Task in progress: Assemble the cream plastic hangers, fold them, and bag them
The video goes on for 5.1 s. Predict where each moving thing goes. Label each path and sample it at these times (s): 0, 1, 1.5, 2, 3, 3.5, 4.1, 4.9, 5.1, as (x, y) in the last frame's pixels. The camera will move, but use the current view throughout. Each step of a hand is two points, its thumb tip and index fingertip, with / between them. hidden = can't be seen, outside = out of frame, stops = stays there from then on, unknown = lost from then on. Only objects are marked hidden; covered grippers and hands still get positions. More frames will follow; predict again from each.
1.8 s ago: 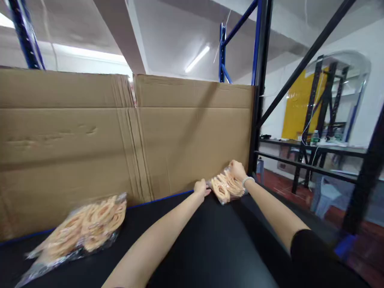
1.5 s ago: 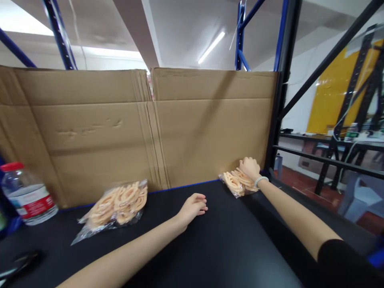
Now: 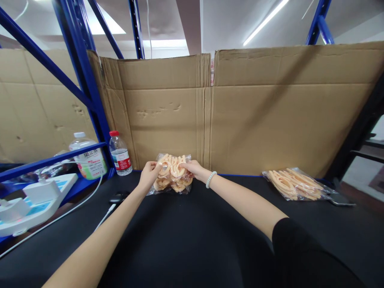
clear plastic hanger bag: (173, 169) (219, 195) (222, 200) (223, 204) (220, 205) (218, 206) (225, 201) (229, 174) (216, 164)
left hand: (161, 163)/(160, 162) (223, 203)/(218, 186) (218, 209)/(216, 185) (212, 209)/(220, 196) (197, 197)/(216, 192) (197, 194)/(189, 203) (210, 191)/(202, 197) (224, 153)/(220, 155) (219, 144)/(215, 145)
right hand: (178, 164)/(180, 165) (237, 191)/(231, 191) (246, 183)/(241, 188) (247, 194)/(242, 193) (249, 188)/(248, 190) (243, 201)/(248, 213) (247, 195)/(243, 200) (251, 186)/(246, 188) (249, 186)/(246, 189)

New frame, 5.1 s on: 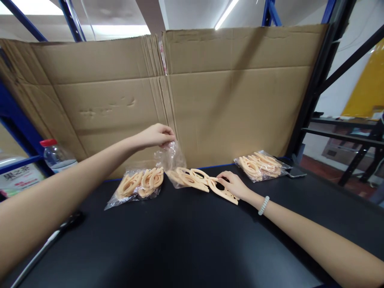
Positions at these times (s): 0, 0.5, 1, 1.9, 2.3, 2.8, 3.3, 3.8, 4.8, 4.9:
clear plastic hanger bag: (174, 164) (139, 159) (141, 175) (140, 178) stops
cream folding hanger: (223, 190) (223, 192) (223, 192) (215, 180) (220, 174) (227, 162) (200, 196) (190, 201) (178, 247) (177, 243)
cream folding hanger: (193, 181) (193, 185) (193, 185) (193, 185) (200, 178) (201, 175) (188, 186) stops
cream folding hanger: hidden (168, 200) (168, 200) (177, 178) stops
left hand: (177, 141)/(174, 143) (125, 143)/(122, 149) (156, 177)/(157, 170) (188, 199)/(187, 186) (199, 183)/(202, 174) (200, 184)/(203, 173) (187, 205)/(186, 189) (182, 201)/(183, 201) (194, 220)/(195, 217) (194, 219)/(197, 218)
right hand: (219, 178)/(216, 182) (218, 180)/(216, 183) (216, 182)/(216, 178) (220, 187)/(223, 184) (222, 180)/(225, 176) (232, 161)/(232, 162) (207, 184)/(209, 187) (203, 200)/(201, 200) (197, 212)/(195, 214) (199, 214)/(193, 217)

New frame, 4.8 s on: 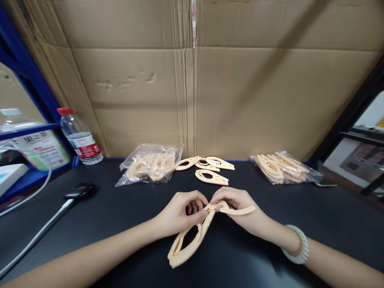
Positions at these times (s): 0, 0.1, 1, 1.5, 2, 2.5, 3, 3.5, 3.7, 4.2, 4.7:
cream folding hanger: (191, 238) (190, 234) (190, 240) (186, 208) (191, 204) (197, 209) (199, 201) stops
small cream hanger end piece: (236, 210) (233, 208) (228, 256) (239, 174) (242, 182) (245, 191) stops
left hand: (209, 213)/(209, 209) (209, 212)/(211, 210) (211, 212)/(211, 223) (200, 186)/(204, 185) (194, 183)/(198, 175) (190, 176)/(201, 178) (205, 193)/(203, 182) (201, 195)/(201, 186) (203, 191)/(202, 191) (202, 189)/(200, 197) (205, 191)/(201, 198)
right hand: (214, 205)/(212, 206) (216, 207)/(210, 210) (224, 233)/(216, 231) (242, 180)/(235, 162) (235, 189)/(228, 185) (212, 226)/(202, 204) (210, 228)/(202, 206) (212, 218)/(213, 216) (214, 210)/(214, 214) (218, 206)/(217, 212) (218, 208)/(219, 215)

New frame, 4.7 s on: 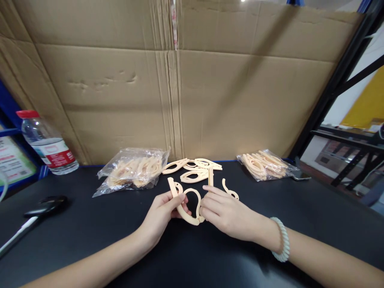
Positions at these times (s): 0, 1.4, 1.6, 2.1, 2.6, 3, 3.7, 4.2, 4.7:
cream folding hanger: (186, 204) (182, 199) (183, 200) (187, 206) (185, 218) (186, 210) (180, 245) (164, 222) (176, 209)
curved cream hanger arm: (209, 190) (230, 199) (231, 199) (224, 192) stops
small cream hanger end piece: hidden hidden hidden hidden hidden (223, 216) (230, 246) (236, 191) (232, 191)
cream hanger hook: hidden (190, 198) (191, 199) (199, 210) (205, 236) (187, 232) (178, 255) (181, 229) (183, 208)
left hand: (190, 194)/(187, 202) (186, 189)/(184, 198) (187, 189)/(186, 198) (192, 193)/(191, 205) (195, 200)/(195, 205) (191, 202)/(195, 197) (191, 220)/(195, 223) (184, 187)/(184, 196) (176, 181)/(173, 188)
right hand: (204, 210)/(206, 217) (238, 208)/(231, 215) (237, 210)/(229, 212) (206, 218)/(202, 217) (204, 211)/(193, 196) (206, 193)/(206, 191) (203, 224)/(214, 240) (236, 190)/(229, 194) (232, 182)/(224, 182)

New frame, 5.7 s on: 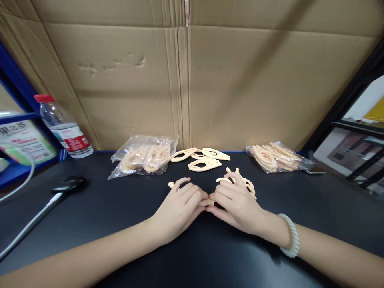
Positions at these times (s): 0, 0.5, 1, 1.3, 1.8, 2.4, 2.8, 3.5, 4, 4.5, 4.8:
cream folding hanger: (198, 200) (194, 203) (190, 200) (187, 199) (192, 180) (190, 177) (191, 184) stops
cream folding hanger: (205, 165) (205, 165) (205, 165) (205, 165) (205, 165) (205, 165) (205, 165) (212, 160) (215, 190) (202, 178) (205, 179)
small cream hanger end piece: (247, 184) (247, 184) (247, 184) (248, 183) (248, 183) (242, 175) (242, 174) stops
small cream hanger end piece: (242, 180) (242, 180) (242, 180) (242, 180) (242, 180) (234, 171) stops
cream hanger hook: (222, 186) (219, 189) (216, 195) (218, 178) (214, 184) stops
left hand: (205, 204)/(208, 205) (203, 209)/(200, 212) (204, 209)/(202, 216) (204, 205)/(208, 204) (200, 201)/(205, 202) (194, 193)/(200, 193) (194, 178)/(199, 166) (208, 166)/(205, 164) (210, 192)/(211, 178) (187, 172)/(190, 169) (191, 177)/(194, 172)
right hand: (209, 205)/(214, 206) (207, 211)/(209, 208) (207, 206)/(211, 210) (219, 190)/(213, 187) (248, 195)/(236, 180) (241, 186)/(240, 179) (232, 197)/(232, 188) (242, 166)/(237, 165) (224, 188)/(226, 191) (230, 180)/(233, 184) (237, 170)/(238, 171)

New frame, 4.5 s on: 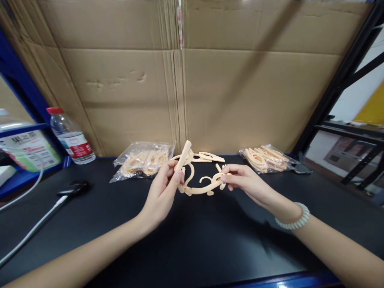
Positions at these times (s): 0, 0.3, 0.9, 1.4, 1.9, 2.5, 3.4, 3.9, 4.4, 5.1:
cream folding hanger: (195, 176) (197, 177) (195, 204) (185, 232) (184, 235) (192, 211) (199, 208) (193, 196) stops
small cream hanger end piece: hidden (237, 150) (231, 170) (228, 194) (236, 223) (233, 165) (230, 172) stops
curved cream hanger arm: hidden hidden hidden hidden hidden hidden (207, 207) (220, 182) (218, 169) (218, 174)
left hand: (182, 170)/(184, 169) (185, 174)/(188, 171) (203, 188)/(204, 194) (204, 203)/(200, 215) (205, 206)/(197, 220) (201, 190)/(201, 190) (200, 184)/(205, 190) (194, 183)/(197, 195) (191, 180)/(194, 192) (195, 180)/(199, 194)
right hand: (219, 177)/(223, 181) (225, 168)/(227, 169) (215, 183)/(216, 182) (212, 197)/(207, 204) (216, 214)/(210, 216) (235, 176)/(231, 164) (204, 229)/(208, 222) (212, 202)/(214, 211) (219, 180)/(216, 183) (217, 186)/(212, 186)

